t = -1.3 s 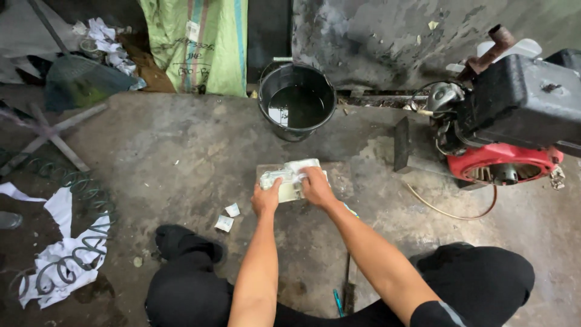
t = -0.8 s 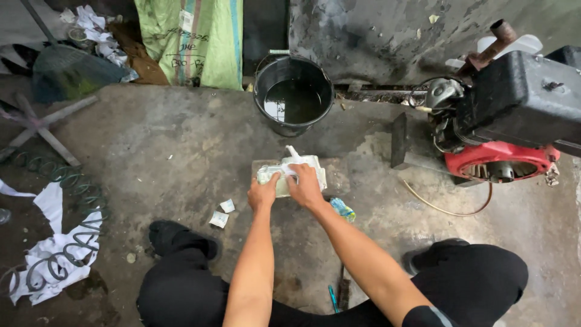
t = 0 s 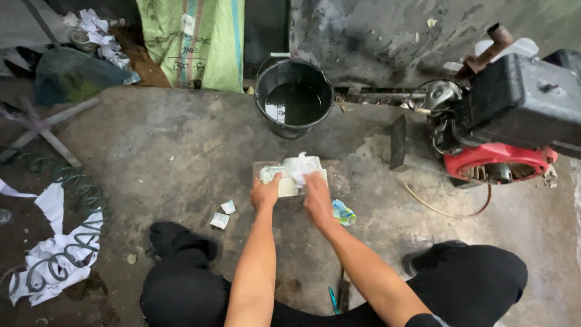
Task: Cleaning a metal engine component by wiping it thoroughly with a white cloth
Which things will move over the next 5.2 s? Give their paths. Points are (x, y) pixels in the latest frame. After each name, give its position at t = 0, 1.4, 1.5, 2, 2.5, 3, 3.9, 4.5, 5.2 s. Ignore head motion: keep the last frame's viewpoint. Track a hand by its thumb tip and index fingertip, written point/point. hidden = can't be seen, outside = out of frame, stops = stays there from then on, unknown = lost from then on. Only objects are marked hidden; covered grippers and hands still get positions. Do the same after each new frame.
white wiping cloth: (304, 169) (314, 173) (319, 170) (342, 174) (329, 179) (325, 169) (324, 188) (324, 189) (322, 164)
left hand: (280, 175)/(261, 178) (281, 171)/(261, 173) (281, 171)/(259, 173) (278, 170)/(260, 175) (281, 170)/(261, 175) (279, 169)/(260, 175) (292, 167)/(261, 170) (291, 172)/(260, 172) (287, 184)/(263, 176)
right hand: (313, 194)/(305, 176) (327, 184)/(322, 176) (329, 180)/(327, 173) (344, 183)/(348, 177) (330, 192)/(327, 187) (329, 182)/(325, 175) (322, 194)/(324, 184) (330, 177)/(328, 177) (322, 172)/(321, 161)

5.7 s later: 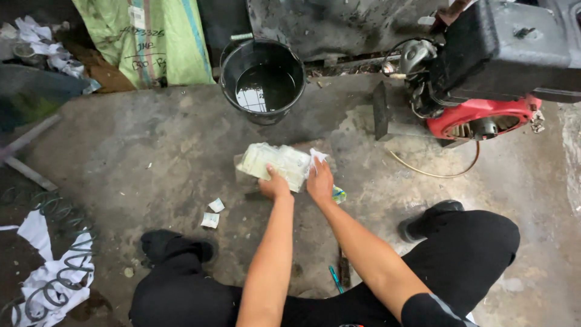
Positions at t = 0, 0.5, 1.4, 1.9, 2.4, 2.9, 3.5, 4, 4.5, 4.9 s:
silver metal engine cover: (275, 165) (276, 163) (267, 161) (270, 163) (274, 165) (276, 167) (283, 158) (287, 168) (283, 160) (280, 151)
white wiping cloth: (316, 158) (297, 172) (291, 147) (290, 156) (306, 157) (310, 179) (317, 172) (300, 145) (292, 146) (291, 134)
left hand: (268, 168)/(265, 177) (258, 170)/(264, 174) (249, 166)/(254, 168) (248, 166)/(253, 168) (249, 167)/(252, 169) (245, 170)/(251, 172) (289, 168)/(281, 169) (284, 150)/(271, 152) (265, 148)/(272, 151) (258, 148)/(269, 157)
right hand: (312, 167)/(314, 155) (291, 185)/(288, 176) (289, 154)/(291, 143) (294, 179)/(283, 166) (307, 154)/(305, 156) (309, 182)/(307, 182) (318, 172)/(319, 168) (306, 144)/(305, 140) (290, 175)/(283, 165) (270, 153)/(273, 136)

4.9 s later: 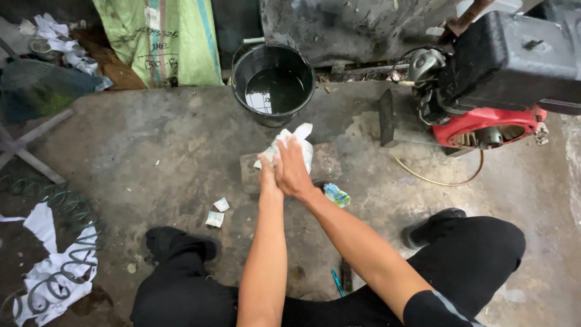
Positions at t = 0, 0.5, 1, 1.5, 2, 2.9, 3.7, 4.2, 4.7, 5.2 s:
white wiping cloth: (296, 139) (308, 130) (288, 163) (311, 141) (307, 155) (307, 162) (321, 155) (321, 155) (326, 151) (322, 163)
left hand: (262, 152)/(273, 161) (279, 154)/(288, 153) (274, 151)/(293, 150) (280, 155)/(290, 156) (287, 158)/(290, 161) (282, 155)/(291, 160) (284, 158)/(292, 160) (283, 159)/(291, 161) (280, 159)/(287, 160) (277, 162)/(286, 164)
right hand: (274, 158)/(278, 141) (307, 142)/(309, 124) (304, 164)/(307, 146) (313, 148)/(316, 133) (297, 166)/(309, 149) (302, 182)/(307, 169) (315, 168)/(316, 154) (322, 151)/(320, 145) (317, 162)/(320, 158) (325, 160)/(322, 158)

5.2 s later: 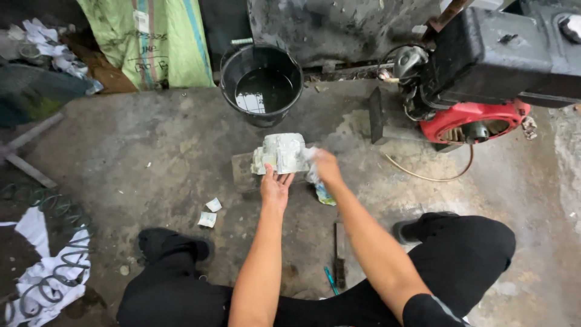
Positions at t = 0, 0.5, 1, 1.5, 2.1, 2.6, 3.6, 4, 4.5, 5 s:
white wiping cloth: (311, 162) (309, 156) (284, 149) (293, 135) (288, 135) (303, 145) (310, 141) (295, 149) (311, 152) (310, 156)
right hand: (314, 158)/(311, 156) (307, 166)/(305, 155) (278, 156)/(282, 147) (287, 151)/(286, 140) (289, 132)/(286, 131) (303, 152)/(308, 144) (312, 145)/(317, 139) (295, 168)/(300, 153) (306, 164)/(312, 152) (307, 157)/(311, 149)

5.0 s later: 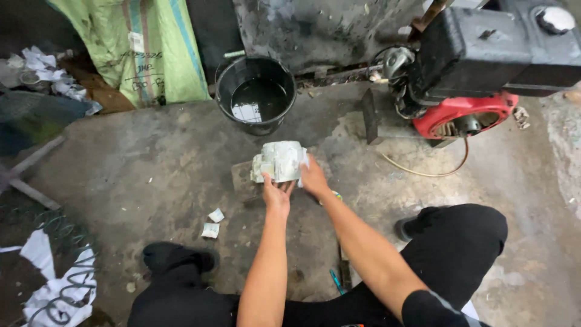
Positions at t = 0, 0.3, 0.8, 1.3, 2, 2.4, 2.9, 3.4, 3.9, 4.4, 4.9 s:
white wiping cloth: (303, 161) (307, 169) (304, 158) (306, 152) (298, 142) (304, 155) (286, 149) (283, 152) (279, 154) (287, 131) (291, 149)
left hand: (262, 169)/(274, 171) (284, 171)/(290, 177) (257, 177)/(269, 175) (262, 174)/(273, 172) (274, 160)/(278, 161) (271, 154)/(276, 157) (265, 158)/(268, 162) (260, 162)/(266, 164) (258, 165)/(263, 168) stops
right hand: (300, 162)/(305, 154) (303, 174)/(309, 162) (292, 174)/(295, 161) (303, 156)/(306, 146) (288, 162)/(289, 148) (286, 176)/(288, 162) (283, 171)/(277, 154) (279, 180)/(270, 161) (276, 159)/(279, 143) (287, 149)/(287, 137) (284, 169)/(285, 158)

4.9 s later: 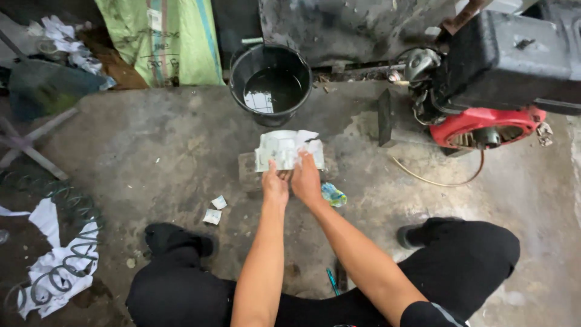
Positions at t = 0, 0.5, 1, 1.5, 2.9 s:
white wiping cloth: (306, 142) (305, 140) (316, 148) (314, 144) (301, 140)
left hand: (271, 155)/(274, 158) (267, 160)/(270, 162) (260, 162)/(266, 164) (261, 161)/(267, 163) (273, 160)/(276, 157)
right hand: (297, 162)/(299, 151) (298, 152)/(300, 145) (329, 151)/(324, 156) (311, 162)/(315, 148) (304, 161)/(299, 152)

